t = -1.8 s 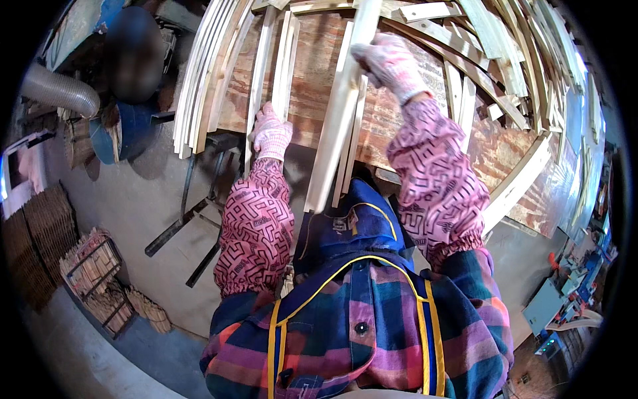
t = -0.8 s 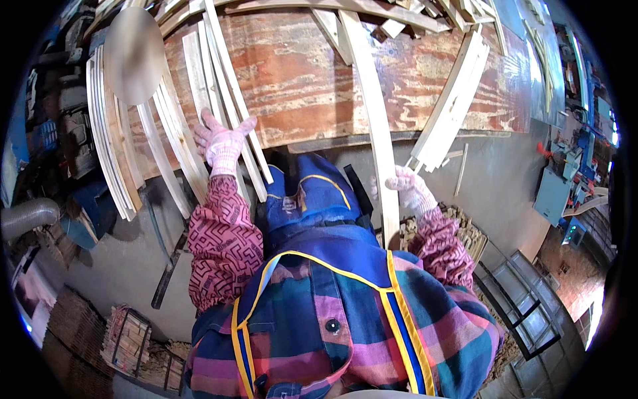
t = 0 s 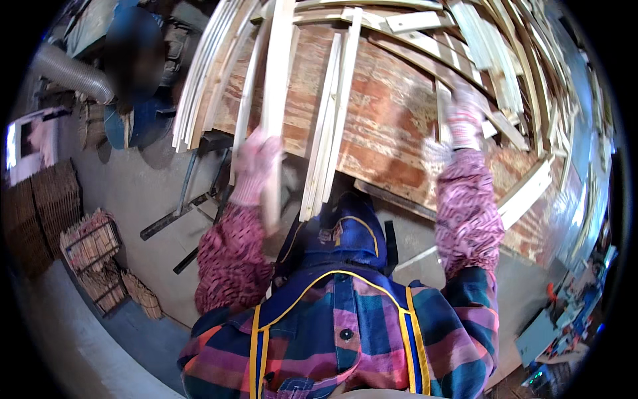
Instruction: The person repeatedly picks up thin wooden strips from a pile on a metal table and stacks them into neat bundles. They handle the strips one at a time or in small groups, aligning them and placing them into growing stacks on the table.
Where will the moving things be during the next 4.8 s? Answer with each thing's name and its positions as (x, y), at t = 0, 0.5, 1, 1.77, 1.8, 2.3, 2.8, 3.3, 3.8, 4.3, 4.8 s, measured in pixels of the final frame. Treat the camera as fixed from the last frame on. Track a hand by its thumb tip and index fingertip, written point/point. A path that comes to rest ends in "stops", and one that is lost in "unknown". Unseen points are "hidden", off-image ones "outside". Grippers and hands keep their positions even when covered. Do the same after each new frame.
long wide pale wooden strip: (274, 105) (255, 92) (244, 134) (244, 134) (244, 134) hidden hidden hidden hidden hidden hidden
pale wooden strip: (444, 108) (435, 127) (376, 140) (351, 157) (349, 158) (247, 127) (250, 109) stops
pale wooden slat: hidden hidden hidden (412, 68) (404, 72) (393, 105) (345, 126) (354, 103) (354, 103) hidden hidden
flat pale wooden strip: (434, 102) (434, 102) (434, 102) (434, 102) (434, 102) (434, 102) (434, 102) (449, 80) (416, 153) (399, 106) (399, 106)
pair of pale wooden strips: hidden hidden hidden hidden hidden hidden hidden (475, 36) (475, 36) (475, 36) (493, 79)
left hand: (276, 142)/(276, 135) (245, 151)/(235, 128) (374, 171)/(374, 162) (341, 187)/(349, 176) (336, 194)/(341, 185) (240, 178)/(233, 158) (280, 136)/(257, 109) (341, 164)/(326, 125) (348, 144)/(333, 111) (352, 169)/(333, 132) (400, 146)/(382, 111)
right hand: (436, 94)/(441, 78) (440, 149)/(438, 144) (390, 140)/(387, 139) (445, 90)/(445, 84) (444, 103)/(445, 95) (392, 156)/(418, 137) (348, 152)/(354, 142) (437, 114)/(453, 109) (396, 221)/(385, 213) (421, 98)/(429, 95) (487, 151)/(499, 133)

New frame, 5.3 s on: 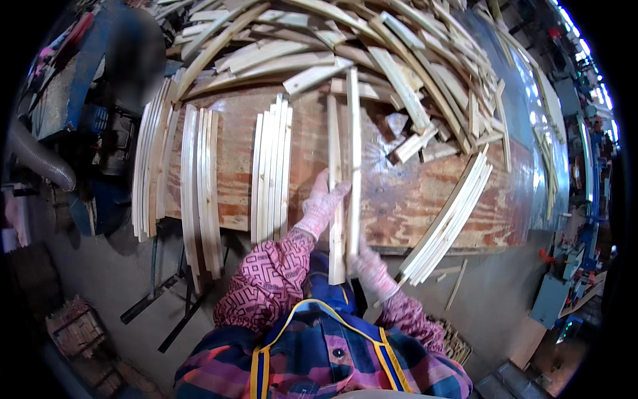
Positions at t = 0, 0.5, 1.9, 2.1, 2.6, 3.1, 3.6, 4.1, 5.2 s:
pair of pale wooden strips: (345, 175) (299, 171) (297, 171) (297, 171) hidden hidden hidden hidden hidden
narrow pale wooden strip: (401, 88) (396, 79) (343, 165) (329, 161) (300, 194) hidden hidden hidden hidden
tan wooden strip: hidden hidden (412, 107) (373, 180) (355, 177) (309, 205) (261, 207) hidden hidden
knotty wooden strip: hidden hidden hidden hidden hidden (347, 175) (327, 204) (295, 187) (300, 212)
left hand: (352, 189)/(334, 172) (304, 221)/(288, 195) (335, 212)/(326, 191) (320, 219)/(310, 195) (225, 217)/(207, 195) (316, 247)/(316, 235) (252, 262)/(251, 241) (281, 238)/(273, 209) (286, 232)/(261, 193)
right hand: (346, 255)/(351, 236) (407, 114)/(424, 101) (421, 133)/(427, 125) (372, 210)/(380, 196) (351, 209)/(371, 187) (322, 234)/(321, 221) (319, 234)/(321, 226) (295, 207)/(303, 202) (286, 214)/(319, 177)

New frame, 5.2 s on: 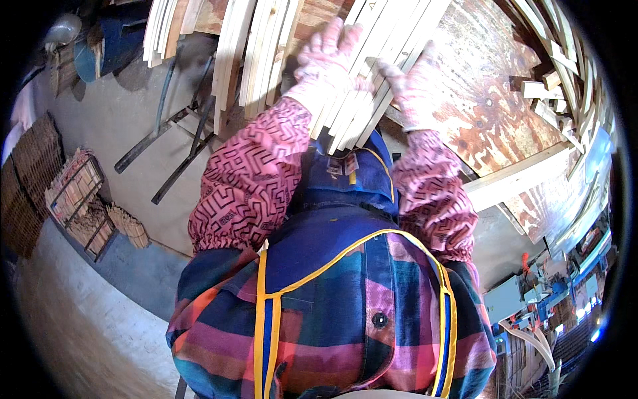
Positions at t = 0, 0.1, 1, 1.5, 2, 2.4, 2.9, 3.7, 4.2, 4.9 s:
knotty wooden strip: (399, 70) (397, 70) (420, 87) (427, 92) hidden hidden hidden hidden hidden hidden
thin wooden strip: hidden hidden (367, 51) (358, 57) (391, 78) (179, 117) (220, 32) hidden hidden hidden
whitish wooden strip: hidden hidden hidden hidden hidden hidden hidden (382, 61) (341, 45) (371, 36)
left hand: (368, 86)/(356, 25) (367, 88)/(351, 27) (369, 33)/(357, 35) (365, 52)/(352, 34) (345, 58)/(361, 30) (199, 115)/(196, 115) (252, 45)/(242, 49) (188, 98)/(180, 92) (319, 85)/(331, 82) (354, 110)/(347, 77)
right hand: (377, 64)/(435, 44) (372, 62)/(432, 45) (441, 62)/(439, 62) (438, 88)/(433, 84) (436, 82)/(430, 61) (487, 45)/(501, 41) (443, 41)/(461, 58) (441, 72)/(439, 70) (423, 66)/(421, 58) (477, 151)/(501, 163)

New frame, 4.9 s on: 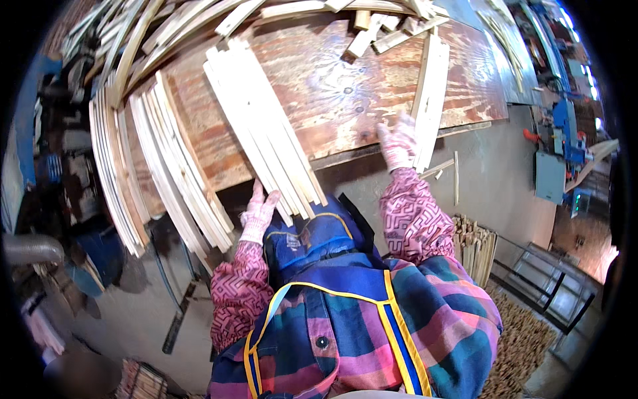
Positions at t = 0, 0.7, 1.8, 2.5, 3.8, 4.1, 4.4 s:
small bundle of wooden strips: (430, 100) (442, 135) (299, 103) (299, 103) (299, 103) hidden hidden
two stacked wooden strips: (365, 36) (365, 36) (365, 36) (351, 91) (350, 117) (305, 116) (275, 136)
curved wooden strip: hidden hidden (388, 24) (388, 24) (398, 121) (382, 120) (365, 118)
left hand: (277, 194)/(258, 178) (253, 149)/(234, 133) (262, 173)/(237, 159) (349, 137)/(342, 139) (358, 153)/(361, 151) (318, 157)/(316, 146) (286, 157)/(255, 138)
right hand: (375, 128)/(399, 112) (456, 164)/(425, 136) (352, 74)/(364, 73) (369, 106)/(365, 111) (419, 143)/(392, 136) (383, 147)/(378, 144) (358, 144)/(362, 133)

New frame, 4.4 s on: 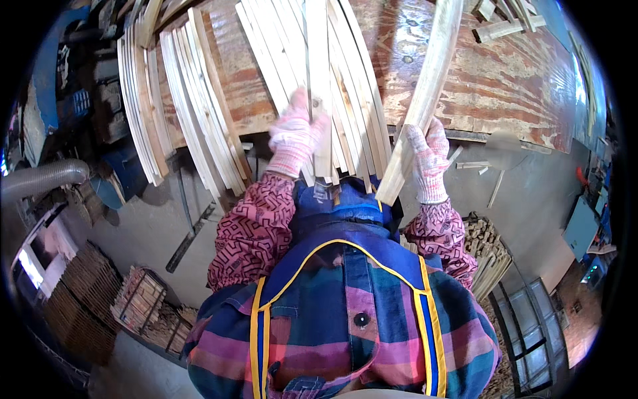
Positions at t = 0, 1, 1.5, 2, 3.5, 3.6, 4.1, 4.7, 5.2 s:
two stacked wooden strips: (319, 90) (193, 119) (189, 109) (189, 109) hidden hidden hidden hidden hidden
curved wooden strip: (427, 95) (345, 61) (278, 74) (219, 94) hidden hidden hidden hidden hidden
whitish wooden slat: hidden hidden hidden hidden (463, 122) (449, 121) (444, 103) (259, 100) (276, 89)
tan wooden slat: hidden hidden hidden hidden (460, 116) (455, 121) (422, 107) (390, 74) (413, 77)
left hand: (327, 115)/(296, 86) (202, 138)/(194, 139) (216, 137)/(183, 129) (213, 140)/(184, 127) (431, 154)/(435, 146) (422, 139)/(423, 127) (410, 115)/(417, 128) (291, 127)/(266, 111) (310, 120)/(287, 104)
right hand: (409, 126)/(417, 113) (319, 78)/(351, 48) (315, 62)/(306, 49) (214, 91)/(207, 89) (432, 189)/(419, 181) (429, 188)/(419, 176) (440, 133)/(439, 123) (399, 113)/(404, 93) (409, 108)/(413, 94)

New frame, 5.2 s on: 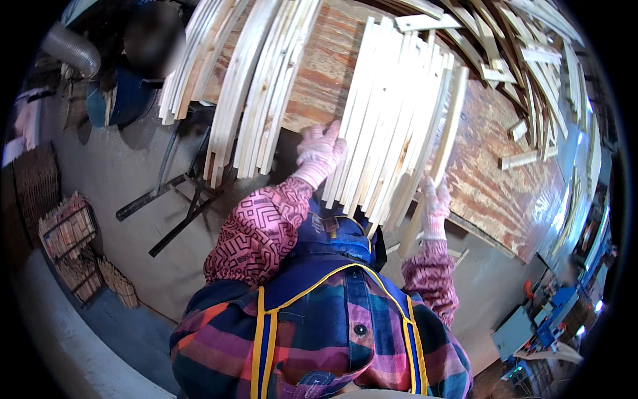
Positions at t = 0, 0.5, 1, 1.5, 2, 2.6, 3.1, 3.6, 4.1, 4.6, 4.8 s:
tan wooden slat: (441, 155) (208, 74) (205, 53) hidden hidden hidden hidden hidden hidden hidden hidden
thick pale wooden strip: (518, 130) (518, 130) (516, 122) (504, 160) (465, 162) (466, 179) (453, 170) (423, 114) (234, 82) (249, 70) (249, 70)
bark-edged wooden strip: (526, 158) (526, 158) (526, 158) (526, 158) (521, 161) (465, 214) (459, 217) (461, 203) (459, 204) (466, 215) (468, 212)
left hand: (345, 147)/(332, 122) (213, 139)/(203, 123) (199, 111)/(191, 105) (446, 172)/(447, 167) (430, 186)/(429, 172) (434, 190)/(437, 190) (427, 203)/(425, 185) (366, 176)/(368, 149) (218, 127)/(207, 107) (231, 109)/(212, 84) (297, 121)/(287, 91)
right hand: (426, 177)/(433, 168) (426, 139)/(432, 128) (508, 120)/(513, 134) (451, 191)/(470, 188) (502, 148)/(510, 166) (426, 244)/(411, 232) (421, 252)/(398, 230) (423, 237)/(420, 218) (431, 233)/(422, 220) (444, 249)/(429, 222) (440, 248)/(428, 230)

